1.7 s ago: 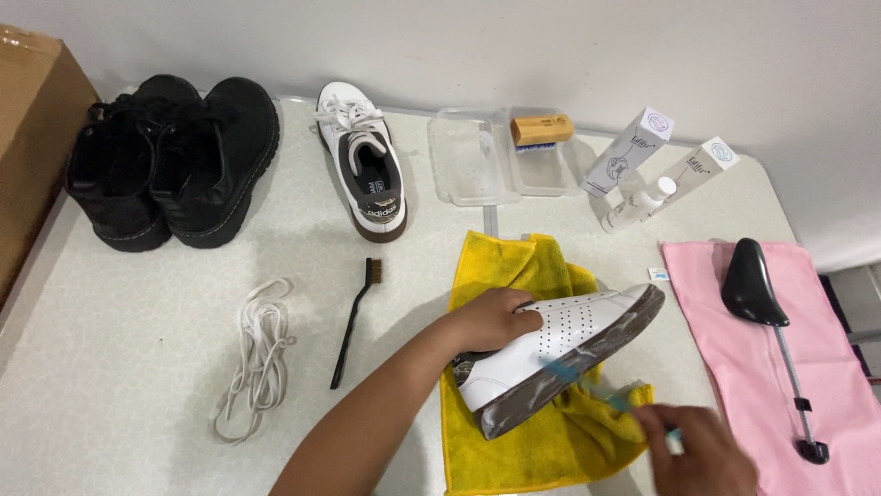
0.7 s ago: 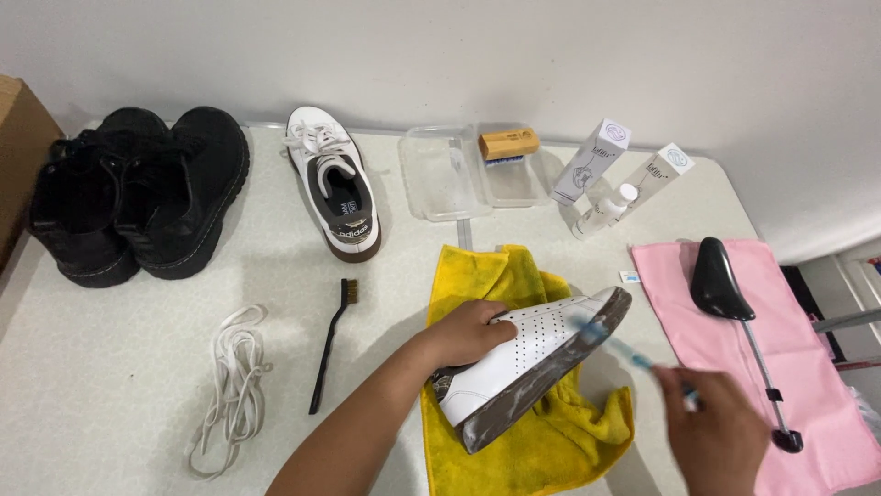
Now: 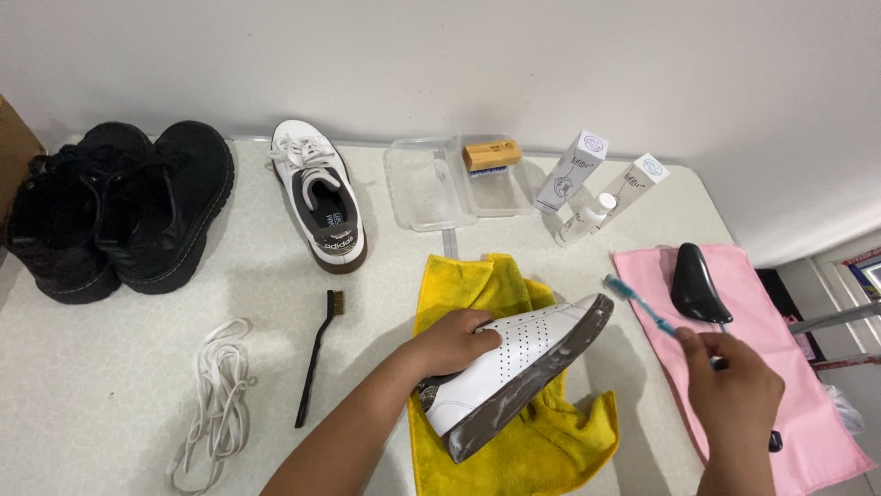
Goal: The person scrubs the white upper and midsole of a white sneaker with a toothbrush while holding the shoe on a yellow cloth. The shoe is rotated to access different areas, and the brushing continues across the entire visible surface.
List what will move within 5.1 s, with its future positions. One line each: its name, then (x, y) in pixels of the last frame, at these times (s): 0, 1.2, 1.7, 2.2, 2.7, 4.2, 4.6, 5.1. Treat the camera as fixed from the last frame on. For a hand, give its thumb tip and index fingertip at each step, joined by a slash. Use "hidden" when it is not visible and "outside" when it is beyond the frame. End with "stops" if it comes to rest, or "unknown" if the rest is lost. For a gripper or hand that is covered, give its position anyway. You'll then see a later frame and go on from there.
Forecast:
blue toothbrush: (661, 322) (651, 336) (639, 331) (634, 362) (620, 366) (620, 355) (634, 351) (560, 426)
right hand: (680, 334)/(688, 349) (669, 347)/(675, 363) (659, 338)/(652, 358) (654, 364)/(648, 388) (642, 370)/(643, 383) (634, 369)/(643, 385) (651, 361)/(658, 382) (575, 437)/(584, 442)

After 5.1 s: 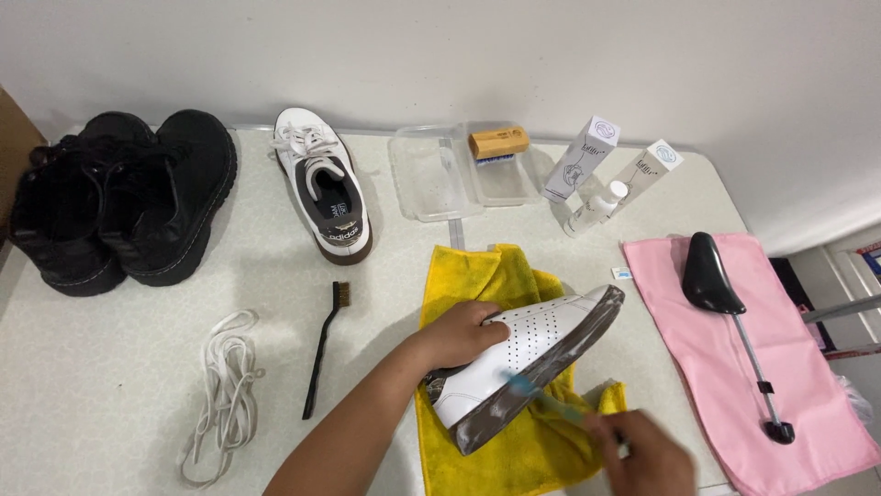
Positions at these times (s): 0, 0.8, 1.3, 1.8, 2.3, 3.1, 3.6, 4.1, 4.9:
blue toothbrush: (569, 413) (538, 436) (623, 366) (631, 365) (582, 409) (578, 410) (593, 407) (595, 398) (656, 342)
right hand: (584, 424)/(592, 429) (559, 439)/(568, 446) (636, 382)/(652, 391) (648, 375)/(665, 383) (595, 421)/(609, 431) (592, 423)/(603, 430) (606, 420)/(618, 431) (614, 412)/(626, 415) (674, 358)/(689, 373)

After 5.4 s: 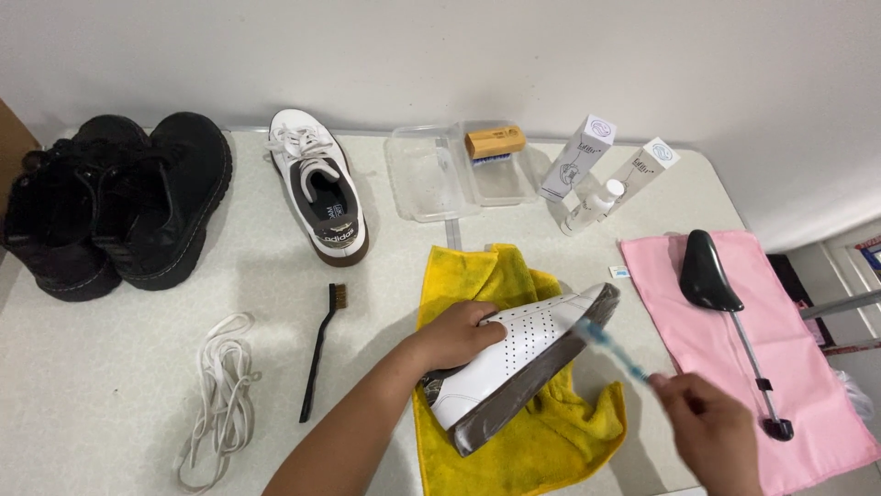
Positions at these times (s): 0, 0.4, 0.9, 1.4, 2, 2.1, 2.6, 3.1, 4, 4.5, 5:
blue toothbrush: (635, 369) (649, 326) (635, 359) (578, 406) (501, 466) (500, 469) (500, 470) (559, 444) (536, 457) (546, 424) (567, 411)
right hand: (659, 375)/(666, 406) (666, 335)/(664, 363) (650, 376)/(660, 391) (598, 418)/(604, 431) (523, 474)/(533, 469) (522, 480)/(532, 472) (531, 491)/(536, 484) (585, 479)/(594, 486) (569, 467)/(569, 463) (578, 444)/(574, 436) (600, 435)/(596, 429)

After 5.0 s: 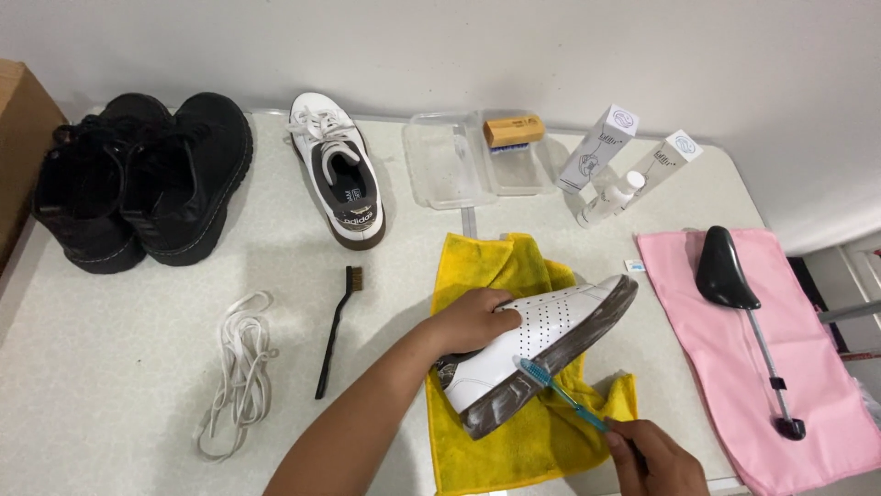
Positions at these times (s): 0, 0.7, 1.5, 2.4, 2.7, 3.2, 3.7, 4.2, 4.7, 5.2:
blue toothbrush: (581, 411) (601, 400) (564, 429) (607, 403) (554, 435) (678, 358) (635, 371) (634, 378) (647, 377) (613, 392)
right hand: (614, 435)/(610, 430) (628, 421)/(626, 418) (586, 447)/(582, 442) (636, 440)/(630, 440) (580, 450)/(573, 451) (703, 388)/(708, 379) (659, 397)/(650, 388) (658, 401)/(650, 390) (669, 400)/(664, 390) (638, 419)/(634, 405)

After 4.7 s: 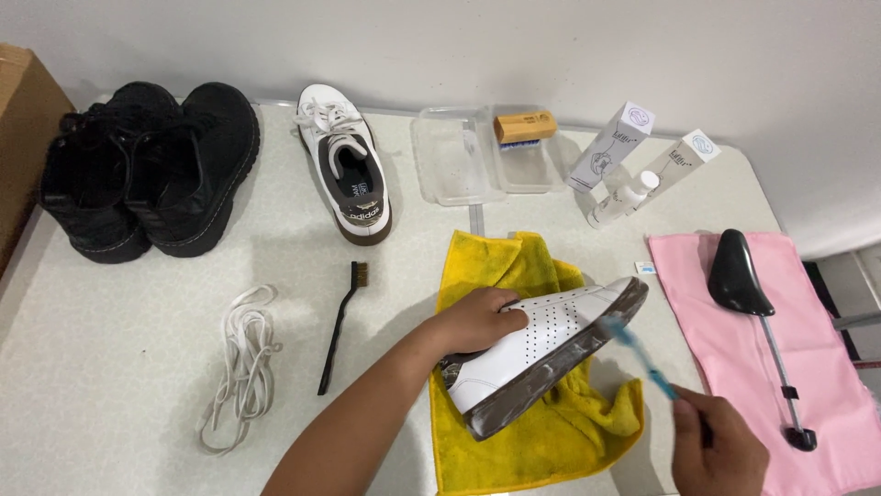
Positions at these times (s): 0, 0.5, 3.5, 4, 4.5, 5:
blue toothbrush: (657, 378) (621, 391) (514, 470) (575, 424) (600, 416) (689, 322)
right hand: (678, 402)/(673, 391) (646, 419)/(642, 406) (543, 474)/outside (617, 446)/(605, 440) (639, 438)/(630, 439) (718, 347)/(705, 347)

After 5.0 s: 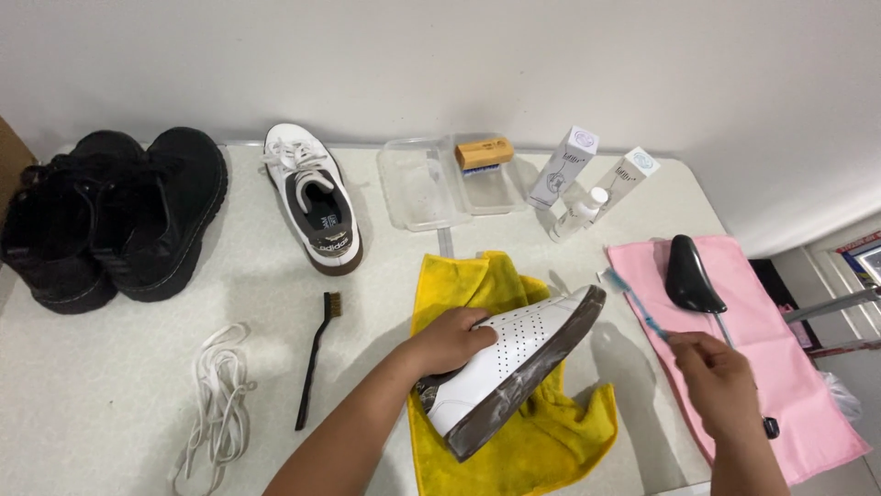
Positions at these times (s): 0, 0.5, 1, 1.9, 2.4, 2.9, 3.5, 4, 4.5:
blue toothbrush: (650, 322) (586, 402) (632, 364) (621, 353) (645, 321) (637, 343) (593, 400) (550, 440) (531, 452)
right hand: (677, 343)/(667, 345) (626, 413)/(612, 413) (665, 378)/(656, 383) (653, 367)/(642, 364) (671, 342)/(660, 342) (660, 368)/(654, 365) (614, 427)/(610, 428) (604, 436)/(597, 441) (584, 443)/(591, 459)

